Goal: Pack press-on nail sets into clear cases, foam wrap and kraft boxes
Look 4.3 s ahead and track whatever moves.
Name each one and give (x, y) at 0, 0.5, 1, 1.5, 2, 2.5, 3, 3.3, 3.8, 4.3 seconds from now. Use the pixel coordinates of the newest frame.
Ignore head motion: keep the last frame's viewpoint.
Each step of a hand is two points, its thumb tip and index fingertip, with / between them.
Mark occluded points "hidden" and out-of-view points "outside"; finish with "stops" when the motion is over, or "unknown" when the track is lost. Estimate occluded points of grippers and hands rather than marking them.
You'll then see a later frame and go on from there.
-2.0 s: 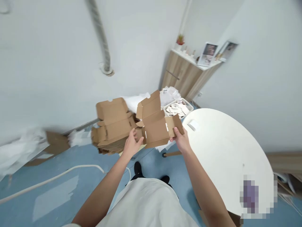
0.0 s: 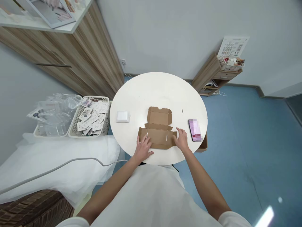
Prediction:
left hand: (153, 152)/(154, 144) (153, 145)/(156, 148) (156, 149)/(158, 129) (155, 146)/(157, 130) (150, 145)/(139, 132) (142, 140)/(143, 136) (150, 139)/(147, 134) (147, 138)/(147, 138) (145, 141)/(145, 140) (150, 151)/(145, 131)
right hand: (175, 136)/(176, 129) (170, 128)/(167, 122) (172, 131)/(167, 127) (166, 146)/(167, 130) (165, 145)/(165, 129) (164, 145)/(164, 129) (163, 146)/(163, 130) (162, 147)/(161, 130) (162, 147)/(161, 130) (161, 149)/(159, 132)

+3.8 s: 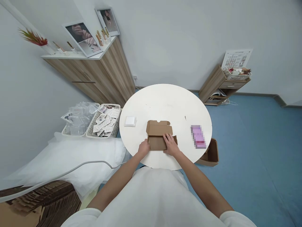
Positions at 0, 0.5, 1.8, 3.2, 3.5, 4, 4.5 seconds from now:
kraft cardboard mailer box: (159, 136) (157, 136) (160, 140) (166, 139) (166, 135) (165, 131) (165, 129)
left hand: (148, 144)/(149, 144) (152, 154)/(148, 135) (155, 161)/(153, 138) (161, 155)/(153, 142) (161, 151)/(154, 140) (161, 149)/(151, 138) (132, 136)/(128, 133)
right hand: (164, 152)/(163, 135) (163, 154)/(162, 136) (171, 149)/(172, 145) (175, 161)/(177, 144) (176, 153)/(175, 140) (174, 151)/(176, 137) (152, 146)/(151, 140)

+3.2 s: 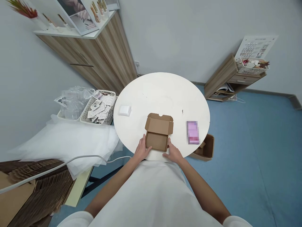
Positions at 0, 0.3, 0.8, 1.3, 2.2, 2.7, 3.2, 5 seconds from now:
kraft cardboard mailer box: (158, 132) (158, 127) (158, 124) (158, 122) (158, 122) (158, 122) (158, 122) (156, 126)
white foam-wrapped nail case: (125, 110) (125, 110) (125, 110) (125, 110) (120, 111) (141, 115) (155, 134) (140, 142)
left hand: (151, 147)/(144, 134) (152, 143)/(146, 132) (152, 141)/(143, 129) (124, 126)/(121, 122) (121, 116)/(121, 112) (141, 122)/(140, 117) (152, 138)/(152, 134) (147, 121)/(146, 119)
right hand: (164, 154)/(169, 138) (166, 146)/(168, 134) (165, 145)/(170, 131) (142, 138)/(142, 131) (127, 115)/(130, 111) (151, 119)/(152, 117) (162, 135)/(162, 132) (167, 123)/(166, 124)

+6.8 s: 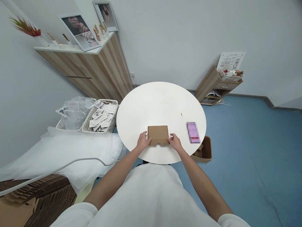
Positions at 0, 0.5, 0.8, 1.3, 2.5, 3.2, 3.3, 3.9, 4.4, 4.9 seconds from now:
kraft cardboard mailer box: (158, 136) (158, 136) (158, 136) (163, 137) (161, 132) (161, 135) (161, 135) (160, 140) stops
left hand: (151, 138)/(147, 132) (150, 141)/(147, 135) (150, 144)/(150, 137) (156, 140)/(156, 136) (154, 134)/(153, 127) (153, 135)/(153, 131) (153, 135)/(153, 131) (155, 146)/(151, 140) (153, 143)/(150, 140) (153, 142)/(150, 139)
right hand: (169, 138)/(170, 135) (168, 141)/(169, 138) (168, 147)/(169, 138) (177, 137)/(174, 134) (174, 130)/(172, 128) (173, 134)/(172, 131) (173, 134)/(172, 131) (170, 146)/(171, 139) (166, 142)/(169, 139) (166, 142)/(169, 139)

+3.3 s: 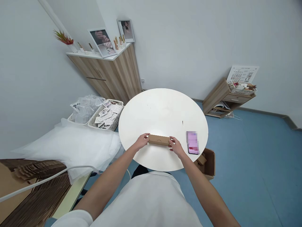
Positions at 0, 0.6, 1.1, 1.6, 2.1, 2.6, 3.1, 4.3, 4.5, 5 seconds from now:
kraft cardboard mailer box: (159, 140) (158, 145) (159, 145) (159, 147) (159, 147) (167, 146) (219, 162) (207, 154) (207, 154) hidden
left hand: (150, 139)/(150, 135) (151, 150)/(148, 143) (149, 146)/(147, 143) (149, 146)/(148, 143) (149, 146)/(148, 140) (162, 144)/(160, 137) (225, 162)/(220, 151) (170, 155)/(167, 152) (162, 153)/(160, 150) (124, 153)/(124, 148)
right hand: (170, 141)/(169, 137) (165, 153)/(168, 146) (163, 148)/(167, 145) (162, 148)/(167, 145) (162, 150)/(167, 145) (180, 152)/(182, 147) (241, 177)/(243, 173) (191, 149)/(192, 144) (186, 149)/(187, 144) (136, 150)/(135, 144)

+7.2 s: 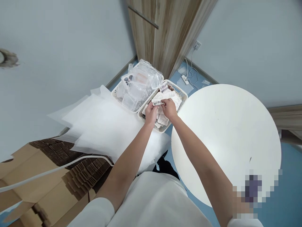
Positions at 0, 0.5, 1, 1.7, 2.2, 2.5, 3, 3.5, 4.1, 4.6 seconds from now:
press-on nail set card: (159, 102) (196, 143) (239, 197) (239, 201) (233, 192) (235, 189) (207, 161) (184, 139) (184, 138) (185, 133)
left hand: (157, 106)/(155, 102) (192, 145)/(191, 142) (236, 196)/(228, 183) (235, 202)/(230, 195) (232, 197)/(229, 180) (232, 200)/(235, 180) (203, 167)/(208, 154) (180, 143)/(184, 132) (179, 144)/(180, 133) (179, 139)/(180, 128)
right hand: (162, 105)/(161, 101) (205, 148)/(200, 142) (251, 209)/(248, 198) (252, 208)/(245, 199) (235, 203)/(240, 187) (236, 199)/(239, 182) (209, 170)/(212, 157) (187, 146)/(189, 135) (188, 149)/(192, 139) (187, 144)/(191, 134)

